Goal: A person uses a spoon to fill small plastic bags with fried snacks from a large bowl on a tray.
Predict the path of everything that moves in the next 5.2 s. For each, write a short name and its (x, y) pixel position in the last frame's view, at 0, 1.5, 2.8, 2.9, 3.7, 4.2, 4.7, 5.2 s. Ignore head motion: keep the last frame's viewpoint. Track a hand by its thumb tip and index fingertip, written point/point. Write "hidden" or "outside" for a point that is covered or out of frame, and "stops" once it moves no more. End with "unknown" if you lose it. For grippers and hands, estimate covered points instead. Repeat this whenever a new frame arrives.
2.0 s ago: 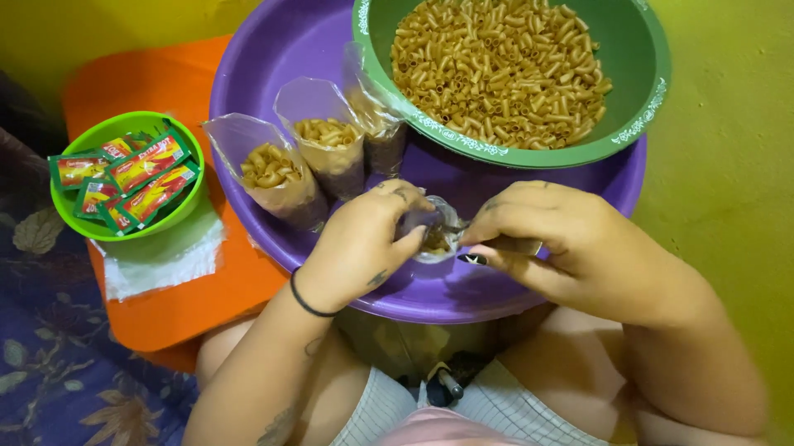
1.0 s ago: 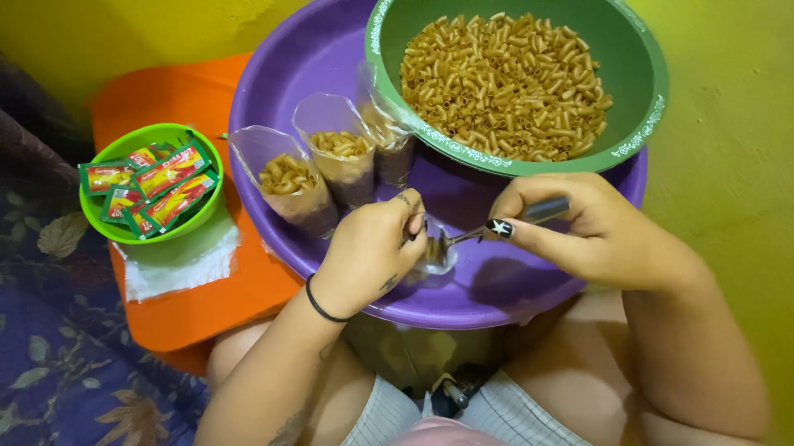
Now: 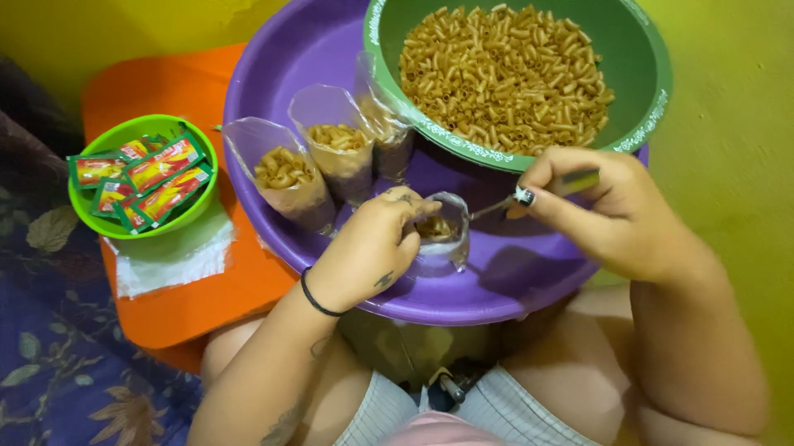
metal spoon: (510, 201) (493, 199) (498, 200) (492, 203) (494, 218) (491, 220) (489, 220) (587, 90)
left hand: (408, 236)/(435, 209) (404, 237)/(431, 206) (408, 235)/(432, 193) (409, 235)/(431, 193) (409, 230)/(420, 203) (407, 238)/(437, 206) (404, 236)/(430, 202) (408, 245)/(440, 213)
right hand: (532, 206)/(524, 204) (515, 206)/(509, 205) (526, 210)/(520, 208) (510, 213)/(506, 211) (522, 226)/(513, 223) (524, 228)/(513, 225) (521, 226)/(510, 225) (626, 74)/(622, 75)

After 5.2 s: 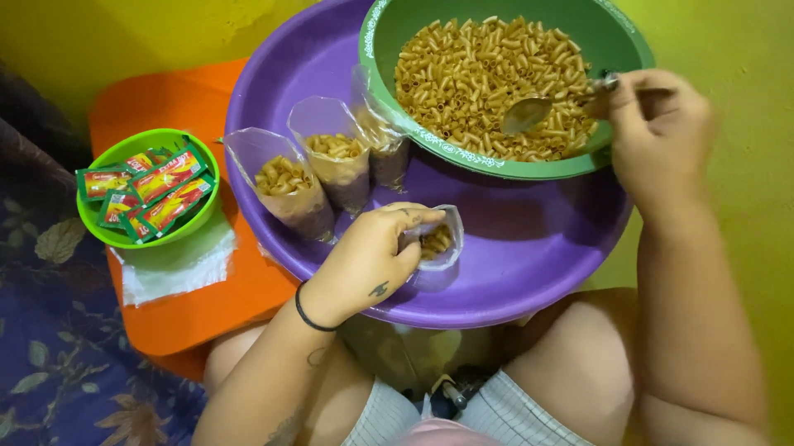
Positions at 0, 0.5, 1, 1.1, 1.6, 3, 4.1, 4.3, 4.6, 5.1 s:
metal spoon: (581, 99) (569, 126) (593, 129) (584, 147) (509, 213) (467, 232) (482, 219) (476, 226) (577, 112) (513, 112)
small clear plastic bag of snacks: (438, 244) (440, 244) (438, 242) (437, 243) (434, 240) (435, 245) (440, 236) (439, 239) (438, 236) (450, 233)
left hand: (407, 251)/(438, 219) (409, 252)/(442, 220) (411, 252)/(441, 220) (412, 252)/(440, 219) (409, 247)/(436, 214) (409, 241)/(410, 236) (415, 239)/(425, 212) (412, 240)/(431, 216) (409, 244)/(438, 216) (417, 243)/(451, 214)
right hand: (617, 83)/(614, 84) (604, 90)/(598, 107) (656, 85)/(656, 94) (636, 108)/(638, 110) (543, 225)/(532, 210) (493, 249)/(487, 244) (512, 231)/(503, 225) (509, 232)/(503, 233) (626, 105)/(611, 103) (540, 82)/(526, 98)

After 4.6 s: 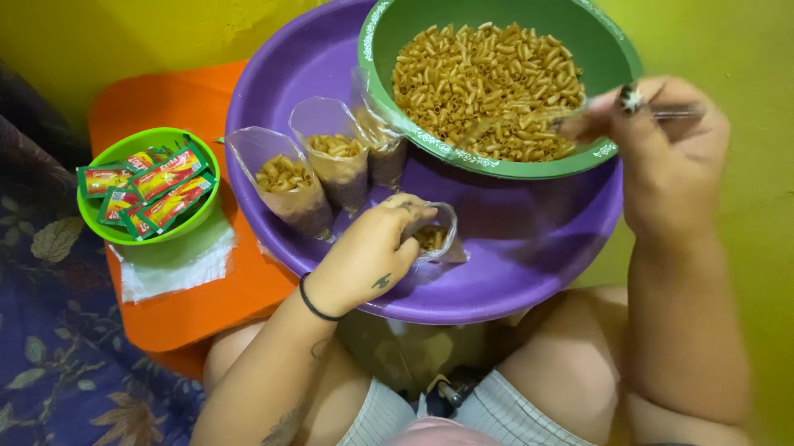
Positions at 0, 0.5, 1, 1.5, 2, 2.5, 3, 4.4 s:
metal spoon: (568, 116) (508, 117) (522, 127) (546, 121) (524, 191) (485, 196) (491, 208) (497, 206)
small clear plastic bag of snacks: (434, 237) (446, 233) (452, 239) (444, 232) (442, 228) (442, 227) (448, 239) (439, 233)
left hand: (406, 244)/(434, 217) (414, 243)/(447, 216) (419, 245)/(450, 216) (414, 237)/(444, 208) (417, 238)/(441, 205) (411, 238)/(438, 205) (423, 239)/(440, 218) (411, 242)/(439, 208)
right hand: (615, 110)/(600, 108) (533, 88)/(520, 103) (554, 92)/(535, 110) (612, 81)/(600, 95) (557, 142)/(550, 151) (514, 215)/(495, 199) (515, 213)/(504, 211) (522, 209)/(512, 208)

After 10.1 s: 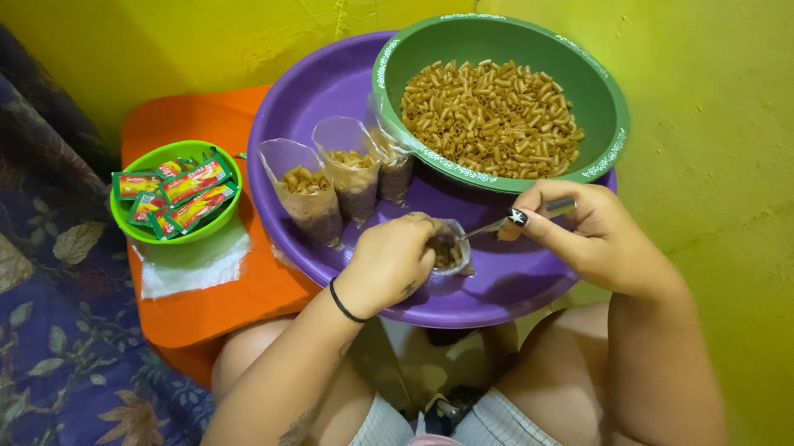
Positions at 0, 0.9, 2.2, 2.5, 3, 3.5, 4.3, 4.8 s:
metal spoon: (502, 222) (505, 220) (563, 149) (549, 151) (553, 156) (551, 175) (484, 217) (476, 231)
right hand: (524, 224)/(516, 224) (523, 222)/(514, 222) (625, 142)/(604, 144) (577, 134)/(573, 142) (607, 123)/(591, 136) (607, 142)/(598, 155) (512, 222)/(499, 219) (497, 235)/(492, 236)

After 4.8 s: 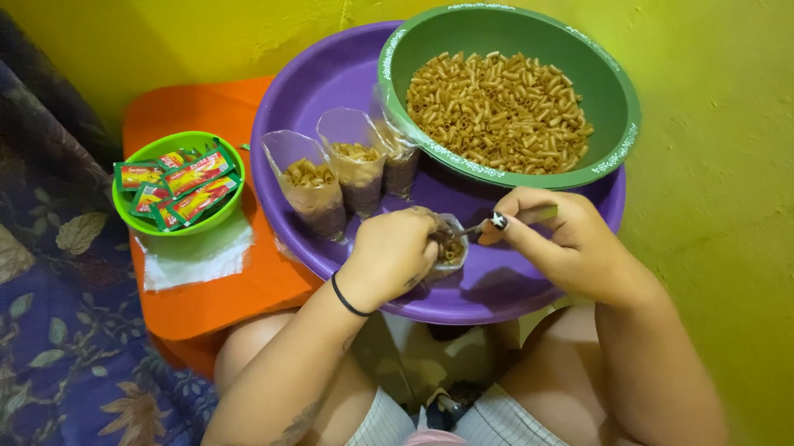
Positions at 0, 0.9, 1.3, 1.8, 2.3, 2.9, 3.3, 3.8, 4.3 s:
metal spoon: (484, 225) (491, 225) (494, 225) (490, 229) (487, 232) (499, 228) (501, 227) (542, 182) (560, 149)
left hand: (428, 241)/(434, 234) (426, 242)/(439, 232) (429, 246)/(448, 232) (429, 248)/(450, 238) (425, 249)/(450, 233) (427, 253)/(453, 238) (430, 249)/(449, 238) (427, 246)/(450, 229) (426, 247)/(451, 230)
right hand: (505, 229)/(500, 231) (511, 224)/(503, 231) (514, 224)/(505, 233) (511, 230)/(504, 239) (508, 233)/(502, 242) (520, 226)/(513, 236) (524, 225)/(519, 236) (594, 173)/(567, 172) (595, 125)/(578, 139)

